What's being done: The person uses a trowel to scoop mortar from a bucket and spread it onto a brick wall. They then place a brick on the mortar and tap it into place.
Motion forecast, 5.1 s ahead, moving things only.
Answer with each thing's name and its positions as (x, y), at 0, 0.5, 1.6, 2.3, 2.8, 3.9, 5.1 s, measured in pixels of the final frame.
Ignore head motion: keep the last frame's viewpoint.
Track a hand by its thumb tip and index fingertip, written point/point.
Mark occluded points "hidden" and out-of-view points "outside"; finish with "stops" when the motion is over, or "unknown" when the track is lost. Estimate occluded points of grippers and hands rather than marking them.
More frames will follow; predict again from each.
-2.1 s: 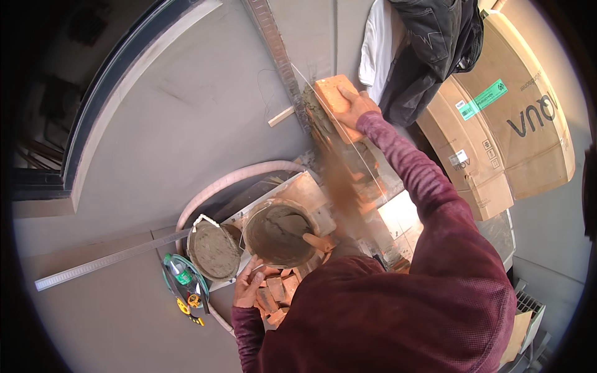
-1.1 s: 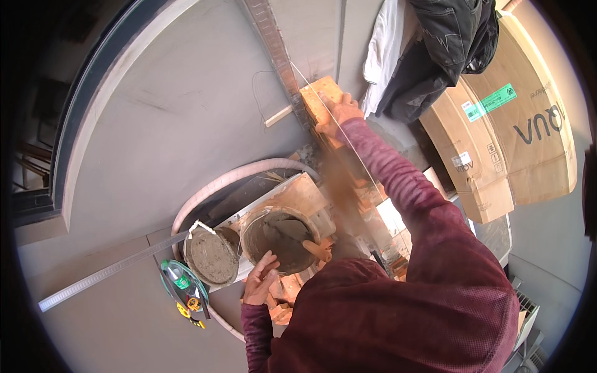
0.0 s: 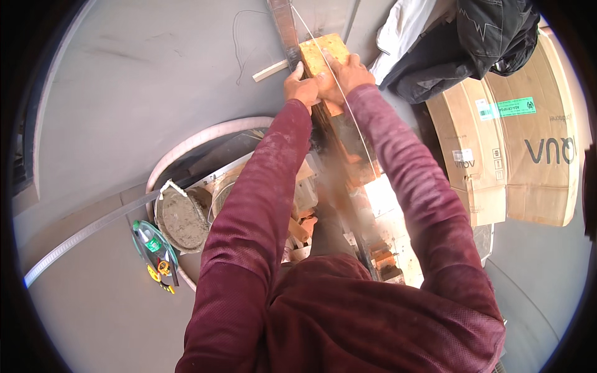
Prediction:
orange brick: (328, 69) (335, 78) stops
left hand: (322, 75)/(302, 67) (317, 76)/(308, 73) (320, 74)/(312, 71) (316, 76)/(308, 73) (317, 76)/(311, 71) (268, 261)/(278, 243) (284, 284)/(274, 273)
right hand: (320, 84)/(327, 57) (329, 9)/(344, 25) (315, 29)/(314, 40) (302, 40)/(302, 43) (307, 36)/(311, 50) (369, 267)/(385, 257) (295, 215)/(305, 203)

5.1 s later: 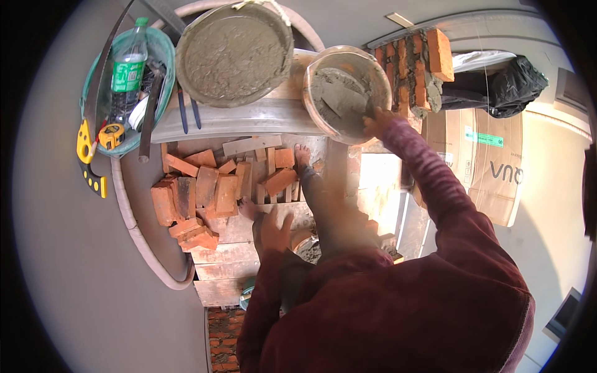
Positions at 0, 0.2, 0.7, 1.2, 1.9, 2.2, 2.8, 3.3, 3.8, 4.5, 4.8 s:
trowel with wooden handle: (359, 104) (361, 102) (368, 99) (365, 127) (428, 131) (437, 120) (426, 123) (432, 115) (380, 124) (379, 124) (367, 120)
orange mortar bucket: (347, 94) (347, 94) (358, 97) (368, 106) (348, 96) stops
left hand: (291, 219)/(274, 203) (311, 124)/(288, 112) (329, 114)/(318, 101) (338, 127)/(333, 112) (286, 129)/(275, 122) (254, 191)/(249, 189) (248, 202)/(244, 201) (239, 220)/(237, 219) (252, 271)/(246, 268) (195, 209)/(189, 205) (190, 209)/(182, 208)
right hand: (370, 122)/(375, 118) (380, 113)/(381, 106) (391, 138)/(383, 125) (368, 152)/(365, 145) (420, 158)/(422, 147) (419, 143)/(430, 134) (422, 139)/(420, 138) (433, 124)/(425, 129) (392, 151)/(393, 133) (389, 141)/(388, 108) (402, 146)/(414, 113)

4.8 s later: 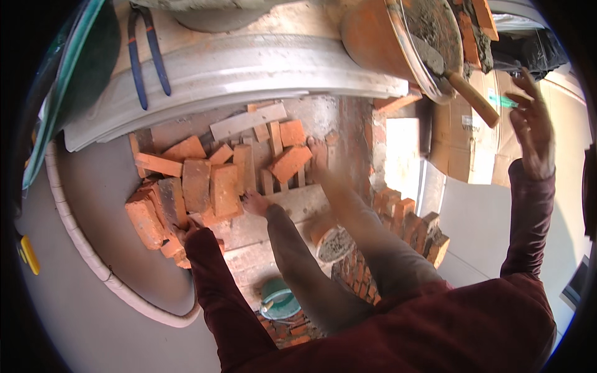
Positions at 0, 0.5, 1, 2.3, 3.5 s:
dark-faced brick: (173, 205) (215, 261) (451, 221) (471, 51) (470, 52)
left hand: (180, 223)/(169, 223) (193, 286)/(194, 280) (445, 210)/(427, 191) (469, 22)/(451, 2) (471, 36)/outside
right hand: (515, 112)/(523, 71) (320, 294)/(287, 267) (435, 269)/(465, 212) (481, 75)/(487, 60) (477, 77)/(485, 57)

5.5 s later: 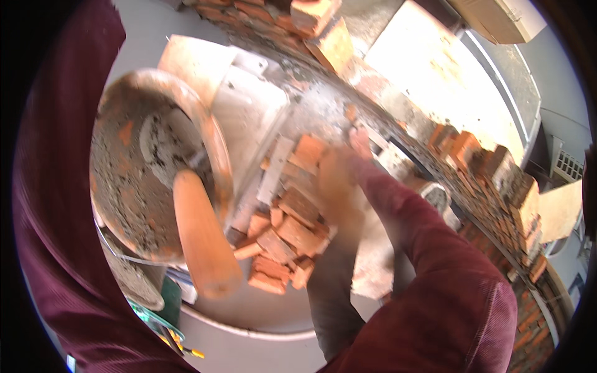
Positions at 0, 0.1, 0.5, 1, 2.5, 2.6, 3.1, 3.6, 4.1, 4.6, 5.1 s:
broken orange brick piece: (310, 151) (309, 151) (306, 151) (340, 123) outside outside outside outside outside outside outside
right hand: (340, 149)/(341, 142) (327, 152)/(328, 145) (341, 154)/(343, 144) (356, 163)/(349, 132) outside outside outside outside outside unknown

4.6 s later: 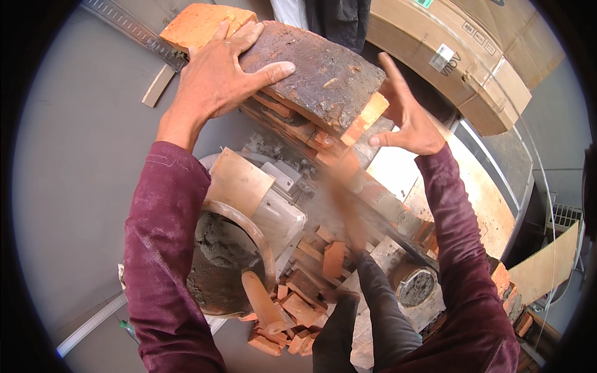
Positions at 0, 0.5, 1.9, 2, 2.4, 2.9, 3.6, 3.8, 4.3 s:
dark-faced brick: (314, 76) (308, 83) (292, 80) (285, 89) (273, 84) (291, 89) (294, 87) (293, 89) (297, 73)
trowel with wooden handle: (246, 270) (246, 270) outside outside (306, 24) (265, 25) (271, 47) (303, 57) outside
left hand: (284, 72)/(253, 27) (242, 57)/(216, 18) (281, 84)/(212, 68) (269, 86)/(209, 57) (258, 97)/(210, 56) (259, 100)/(217, 51) (262, 97)/(218, 47) (262, 94)/(219, 45) (296, 142)/(236, 112)
right hand: (369, 145)/(378, 62) (345, 248)/(352, 198) (452, 118)/(423, 31) (418, 121)/(388, 31) (391, 123)/(361, 52) (290, 43)/(291, 44) (312, 69)/(305, 68) (354, 82)/(342, 82) (375, 28)/(360, 17)

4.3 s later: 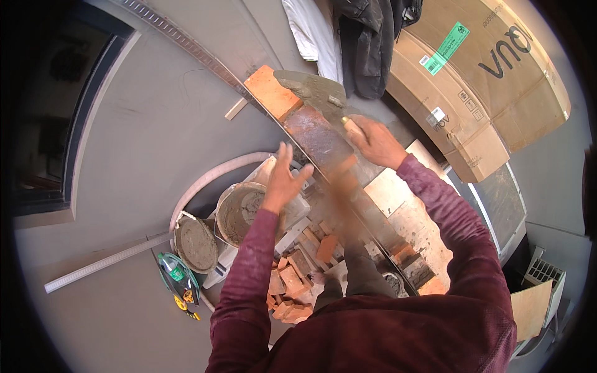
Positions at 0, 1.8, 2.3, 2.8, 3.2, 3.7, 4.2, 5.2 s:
trowel with wooden handle: (322, 95) (280, 125) (300, 147) (262, 200) (266, 216) (278, 232) (294, 228) (321, 276)
orange mortar bucket: (246, 213) (246, 213) (246, 213) (246, 213) (252, 214) (264, 221) (274, 227) (295, 260)
left hand: (312, 171)/(289, 148) (299, 344)/(298, 340) (292, 339)/(291, 335) (245, 256)/(244, 250) (245, 233)/(236, 224) (256, 233)/(242, 220) (261, 239)/(248, 223) (268, 263)/(263, 248)
right hand: (353, 132)/(352, 121) (269, 146)/(280, 131) (292, 171)/(305, 155) (282, 220)/(285, 213) (284, 232)/(287, 223) (302, 238)/(302, 226) (305, 235)/(295, 219) (328, 292)/(331, 287)

